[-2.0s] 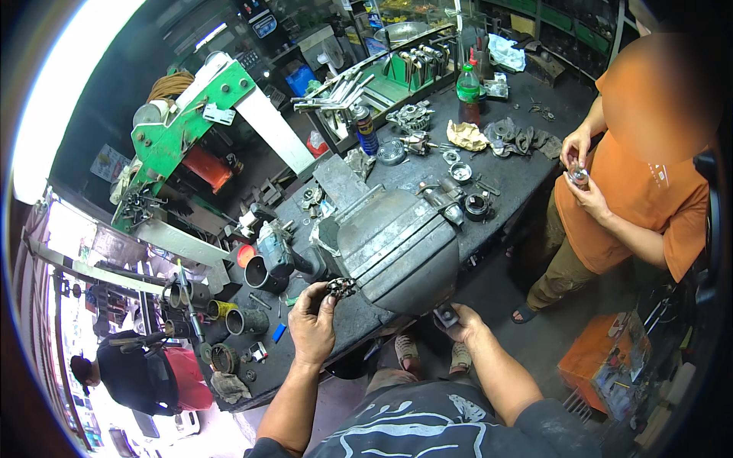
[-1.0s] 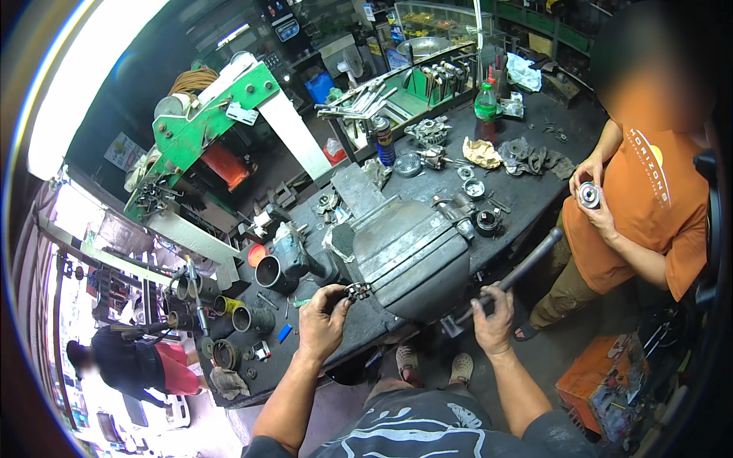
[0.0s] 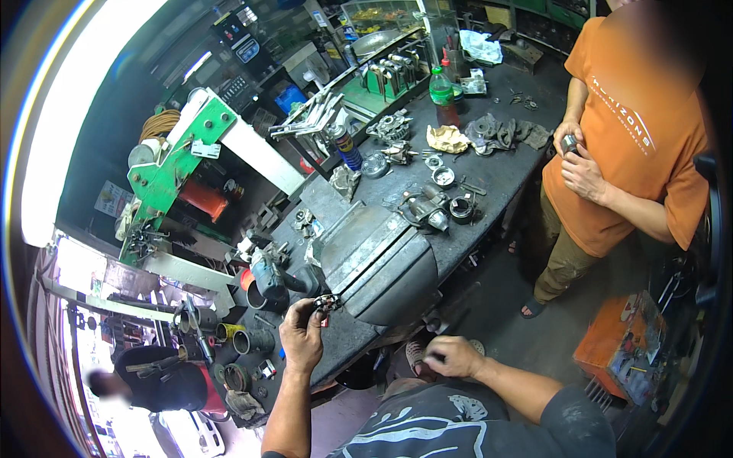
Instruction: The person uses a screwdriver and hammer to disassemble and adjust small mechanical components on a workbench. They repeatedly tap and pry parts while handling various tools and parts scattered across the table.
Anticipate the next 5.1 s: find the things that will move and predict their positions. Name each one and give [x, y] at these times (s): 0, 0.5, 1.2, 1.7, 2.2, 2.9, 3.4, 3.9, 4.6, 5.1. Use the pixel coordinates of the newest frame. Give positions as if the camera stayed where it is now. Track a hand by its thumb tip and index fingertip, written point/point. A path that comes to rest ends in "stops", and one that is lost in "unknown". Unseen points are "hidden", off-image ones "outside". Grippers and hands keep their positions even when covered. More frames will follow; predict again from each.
steel vise handle bar: [435, 347] [416, 348] [451, 313] [424, 343] [393, 362] [401, 351] [447, 315] [451, 320] [391, 364] [387, 364]
left hand: [320, 310]/[315, 303] [321, 309]/[317, 301] [322, 311]/[318, 301] [324, 312]/[319, 303] [325, 315]/[321, 303] [341, 304]/[330, 295] [344, 296]/[337, 288] [340, 302]/[329, 289] [338, 303]/[334, 293] [338, 304]/[334, 294]
right hand: [428, 357]/[430, 351] [422, 357]/[416, 348] [464, 319]/[459, 291] [411, 338]/[413, 340] [399, 349]/[389, 357] [405, 365]/[399, 365] [438, 361]/[437, 347] [448, 348]/[453, 336] [398, 352]/[381, 362] [398, 353]/[384, 359]

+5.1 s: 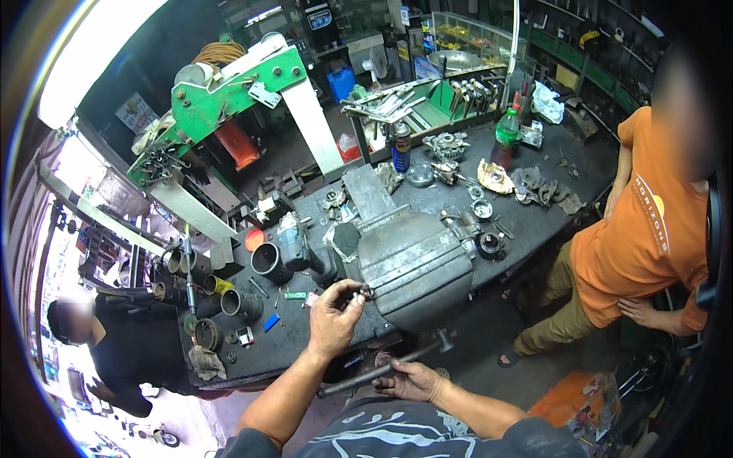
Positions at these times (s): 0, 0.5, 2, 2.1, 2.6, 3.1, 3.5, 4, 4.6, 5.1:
steel vise handle bar: [381, 369] [403, 356] hidden hidden hidden hidden hidden hidden hidden hidden
left hand: [362, 298]/[359, 287] [362, 300]/[354, 280] [312, 452]/[300, 448] [306, 445]/[295, 441] [312, 378]/[301, 361] [373, 301]/[363, 286] [374, 299]/[367, 287] [373, 300]/[361, 286] [282, 365]/[273, 357] [227, 358]/[219, 352]
right hand: [396, 361]/[379, 363] [422, 360]/[403, 362] [224, 289]/[228, 286] [221, 288]/[224, 283] [310, 349]/[288, 327] [400, 304]/[372, 285] [399, 298]/[370, 283] [401, 281]/[382, 253] [245, 311]/[247, 289] [208, 286]/[212, 289]

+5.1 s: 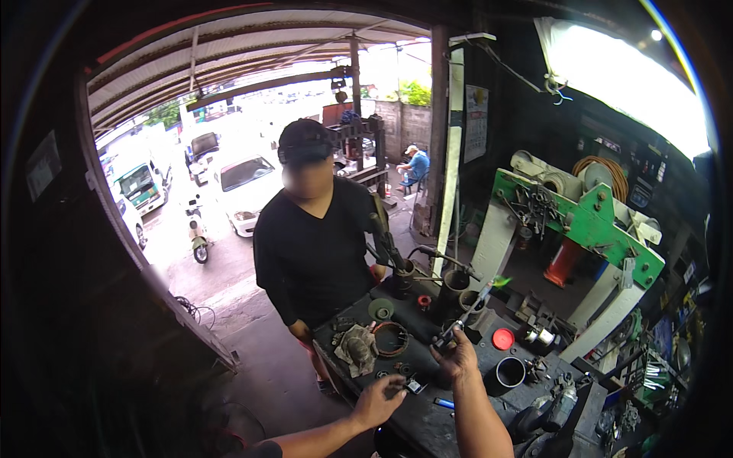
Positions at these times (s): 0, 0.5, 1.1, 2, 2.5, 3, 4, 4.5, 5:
large soldering iron with black handle: [462, 321] [483, 326] [481, 421] [486, 410] [481, 395] [470, 334] [608, 414] hidden hidden
small carbon brush piece: hidden hidden hidden hidden hidden hidden hidden [401, 398] outside
left hand: [402, 392]/[400, 377] [436, 297]/[437, 279] [431, 253]/[428, 251] [437, 253]/[438, 253] [436, 251]/[436, 251] [400, 327]/[400, 309] [398, 396]/[396, 386] [404, 404]/[401, 402] outside
right hand: [452, 328]/[448, 330] [466, 337]/[466, 345] [460, 443]/[465, 448] [463, 451]/[467, 456] [465, 440]/[470, 445] [482, 364]/[493, 367] outside unknown

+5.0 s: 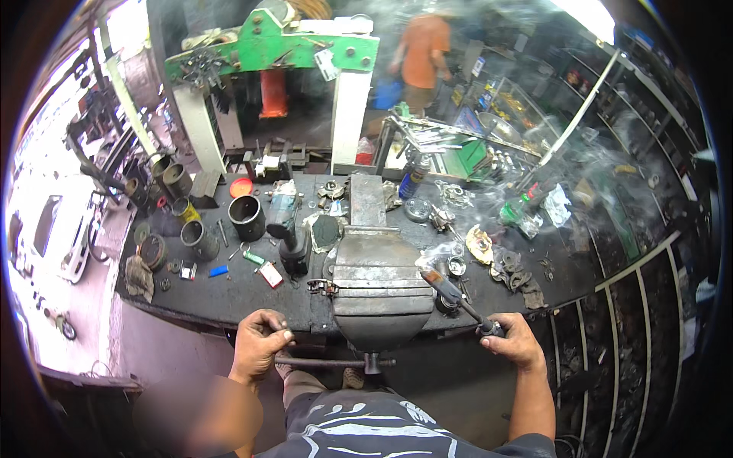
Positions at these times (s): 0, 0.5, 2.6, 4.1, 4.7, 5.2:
large soldering iron with black handle: [464, 303] [469, 276] [420, 290] [409, 276] stops
small carbon brush piece: [286, 338] [324, 331] [357, 323] [358, 317] stops
left hand: [290, 333]/[278, 327] [320, 331]/[319, 321] [353, 329]/[351, 323] [355, 324]/[351, 318] stops
right hand: [481, 344]/[480, 333] [497, 325]/[497, 302] [472, 314]/[465, 276] [468, 293]/[452, 253] stops

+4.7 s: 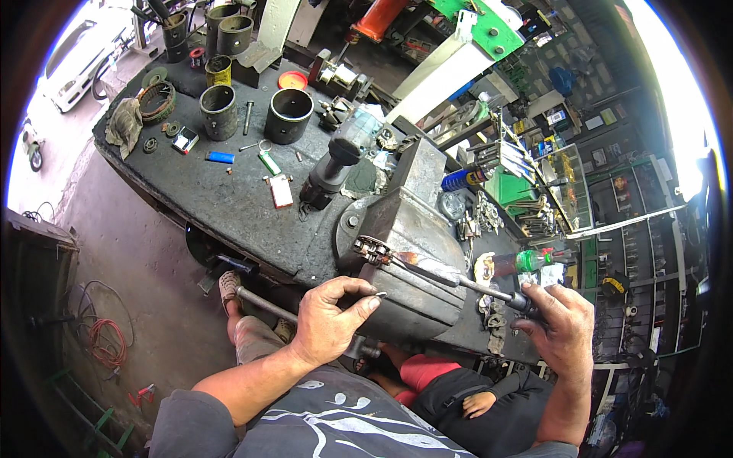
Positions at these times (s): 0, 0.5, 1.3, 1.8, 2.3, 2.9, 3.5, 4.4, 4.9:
large soldering iron with black handle: [467, 282] [465, 281] [464, 284] [467, 282] [487, 283] [444, 331] [436, 338] [436, 324] [434, 322]
small carbon brush piece: [380, 294] [379, 294] [379, 295] [378, 295] [375, 298] [305, 297] [311, 301] [262, 250] [279, 248]
left hand: [373, 303]/[370, 293] [374, 302]/[370, 292] [374, 302]/[370, 292] [373, 301]/[369, 291] [368, 302]/[367, 294] [302, 302]/[297, 295] [308, 309]/[304, 299] [270, 249]/[268, 245] [244, 211]/[240, 205]
right hand: [514, 329]/[527, 285] [511, 328]/[526, 286] [510, 331]/[525, 285] [518, 328]/[532, 282] [524, 337]/[550, 289] [459, 384]/[476, 357] [425, 386]/[432, 362] [435, 378]/[434, 353] [431, 374]/[421, 353]

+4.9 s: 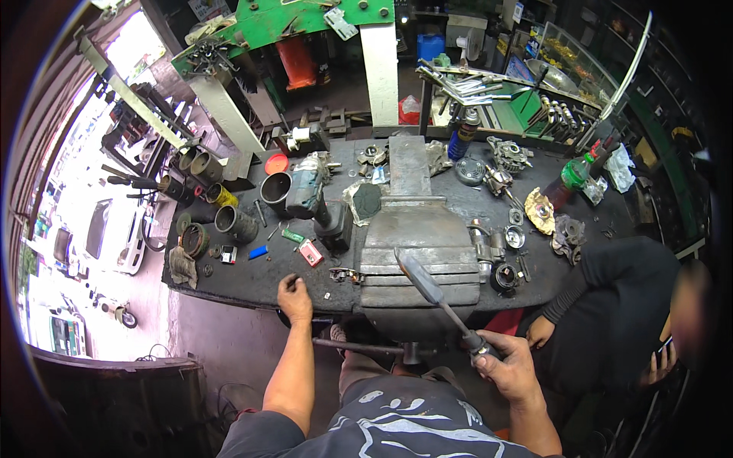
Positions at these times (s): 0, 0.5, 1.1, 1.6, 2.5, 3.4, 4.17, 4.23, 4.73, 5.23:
small round metal brush holder: [345, 275] [345, 275] [345, 275] [345, 275] [345, 275] [345, 275] [344, 278] [343, 277] [343, 243] [288, 290]
steel vise handle bar: [372, 348] [372, 348] [372, 348] [372, 348] [372, 348] [372, 348] [391, 346] [394, 343] [417, 313] [428, 333]
large soldering iron with black handle: [448, 309] [496, 268] [475, 278] [366, 247] [176, 185] [195, 199] [195, 199] [195, 199] hidden hidden
left hand: [300, 279]/[295, 276] [283, 268]/[278, 264] [293, 274]/[287, 273] [286, 313]/[278, 307] [213, 360]/[210, 358] [311, 286]/[315, 256] [327, 277]/[329, 260] [326, 277]/[328, 261] [333, 233]/[337, 221] [264, 278]/[279, 268]
right hand: [473, 361]/[470, 339] [412, 286]/[406, 277] [410, 299]/[411, 279] [419, 302]/[412, 288] [202, 186]/[198, 191] [362, 363]/[389, 351] [369, 333]/[372, 327] [388, 336]/[394, 328] [437, 309]/[437, 309] [438, 315]/[436, 316]

